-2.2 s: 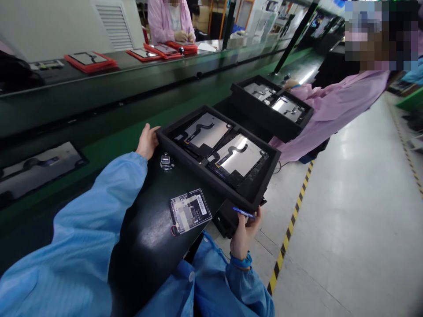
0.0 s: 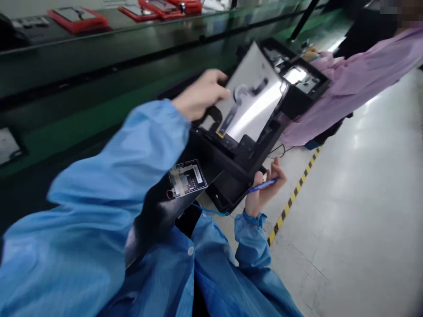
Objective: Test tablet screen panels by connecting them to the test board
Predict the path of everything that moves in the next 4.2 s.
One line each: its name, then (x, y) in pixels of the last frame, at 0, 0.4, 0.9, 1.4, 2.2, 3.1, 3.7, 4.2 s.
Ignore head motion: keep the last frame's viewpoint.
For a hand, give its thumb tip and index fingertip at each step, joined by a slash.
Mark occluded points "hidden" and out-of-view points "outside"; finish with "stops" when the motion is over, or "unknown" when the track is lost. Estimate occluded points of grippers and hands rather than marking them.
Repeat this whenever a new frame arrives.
blue pen: (262, 186) (196, 193) (185, 196) (159, 209) (143, 169) (155, 167) (172, 172) (189, 178)
tablet screen panel with flex cable: (246, 101) (118, 174) (126, 181) (127, 179) (125, 180) (115, 182) (122, 179) (130, 176)
left hand: (222, 99)/(231, 90) (112, 175)/(99, 168) (102, 188)/(103, 175) (125, 194)/(131, 175) (125, 194)/(126, 172) (123, 177)/(129, 181) (154, 184)/(158, 180) (162, 182)/(165, 180)
right hand: (253, 173)/(264, 167) (188, 190)/(188, 182) (170, 183)/(166, 179) (135, 203)/(146, 210) (123, 161)/(125, 165) (126, 168)/(138, 161) (149, 172)/(161, 169) (174, 168)/(172, 166)

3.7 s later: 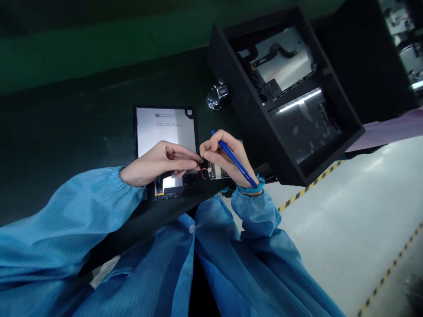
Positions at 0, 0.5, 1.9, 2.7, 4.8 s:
blue pen: (235, 160) (234, 166) (229, 162) (216, 177) (234, 171)
tablet screen panel with flex cable: (167, 150) (167, 145) (168, 144) (158, 148) (152, 160)
left hand: (199, 164)/(202, 161) (199, 160)/(202, 159) (202, 156)/(203, 151) (107, 127)/(148, 136) (121, 155)/(113, 144)
right hand: (205, 151)/(216, 150) (219, 148)/(216, 144) (211, 151)/(217, 137) (196, 202)/(196, 140) (231, 151)/(229, 160)

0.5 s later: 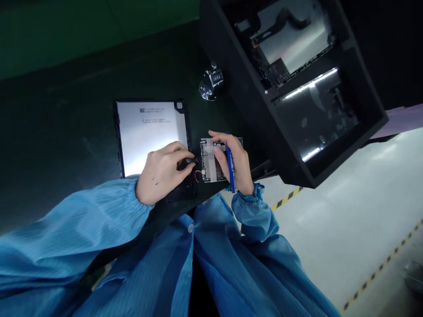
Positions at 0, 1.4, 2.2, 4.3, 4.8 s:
blue pen: (231, 167) (225, 163) (209, 182) (231, 171) (196, 186)
tablet screen panel with flex cable: (153, 145) (153, 145) (137, 153) (142, 161) (143, 163)
small test circuit board: (220, 159) (220, 160) (216, 170) (218, 165) (219, 164)
left hand: (191, 161)/(195, 159) (194, 157)/(195, 151) (66, 131)/(123, 139) (105, 157)/(97, 145) (102, 154)/(128, 143)
right hand: (213, 147)/(210, 142) (204, 150)/(210, 135) (188, 209)/(185, 140) (228, 150)/(226, 159) (170, 180)/(193, 127)

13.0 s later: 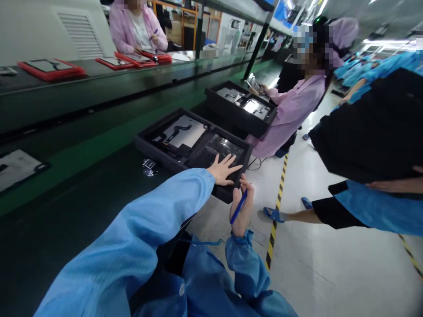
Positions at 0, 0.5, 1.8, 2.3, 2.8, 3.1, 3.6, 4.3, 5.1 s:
blue pen: (239, 207) (231, 203) (158, 229) (137, 245) (134, 239) (118, 202) (109, 210) (159, 200) (164, 204)
tablet screen panel with flex cable: (219, 154) (205, 126) (108, 227) (115, 219) (114, 218) (110, 223) (89, 232) (101, 227) (103, 225)
left hand: (230, 182)/(240, 164) (200, 125)/(205, 115) (56, 254)/(67, 237) (88, 239)/(101, 222) (89, 240)/(99, 223) (89, 239)/(98, 223) (94, 222)/(108, 213) (135, 218)/(136, 215) (141, 219)/(145, 218)
right hand: (235, 189)/(238, 182) (229, 190)/(232, 181) (138, 220)/(136, 212) (106, 252)/(121, 255) (106, 242)/(121, 245) (94, 201)/(98, 202) (81, 227)/(100, 210) (142, 200)/(142, 195) (149, 200)/(145, 200)

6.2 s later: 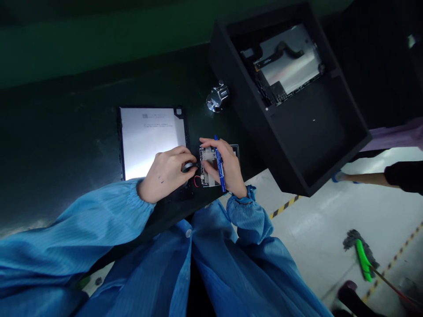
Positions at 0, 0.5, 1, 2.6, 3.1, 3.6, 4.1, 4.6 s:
blue pen: (220, 166) (223, 178) (204, 181) (232, 165) (228, 166) (191, 181) (188, 183) (217, 133)
tablet screen panel with flex cable: (154, 150) (153, 156) (153, 157) hidden (148, 158) (143, 158) (143, 158) (155, 159)
small test circuit board: (219, 166) (218, 167) (218, 168) (211, 168) (210, 168) (203, 172) stops
left hand: (194, 164)/(197, 164) (127, 172)/(120, 136) (100, 163)/(119, 162) unknown
right hand: (203, 161)/(201, 148) (198, 176)/(197, 151) (188, 204)/(187, 145) (222, 151)/(217, 155) (220, 151)/(217, 157) (166, 179)/(188, 124) (164, 178)/(190, 129) (191, 105)/(193, 106)

